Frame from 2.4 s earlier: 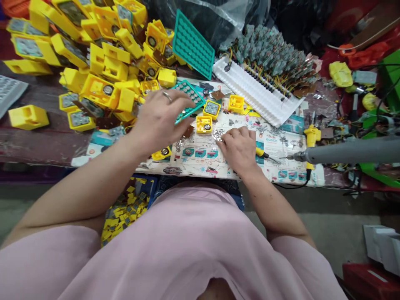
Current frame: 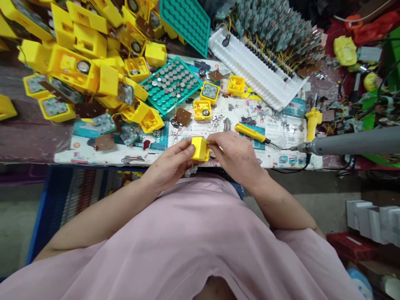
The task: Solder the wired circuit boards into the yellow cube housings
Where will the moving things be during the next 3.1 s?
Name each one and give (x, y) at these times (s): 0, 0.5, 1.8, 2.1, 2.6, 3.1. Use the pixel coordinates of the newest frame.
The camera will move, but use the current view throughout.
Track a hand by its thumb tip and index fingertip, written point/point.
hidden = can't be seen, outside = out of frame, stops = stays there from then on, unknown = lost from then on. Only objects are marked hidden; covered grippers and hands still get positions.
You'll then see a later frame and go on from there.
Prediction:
left hand: (201, 145)/(205, 142) (199, 147)/(202, 138) (192, 144)/(200, 142) (187, 142)/(198, 142) (197, 143)/(201, 137) (197, 146)/(202, 143)
right hand: (211, 143)/(204, 141) (210, 145)/(202, 145) (209, 148)/(199, 145) (209, 145)/(200, 146) (207, 141)/(206, 146) (210, 146)/(207, 149)

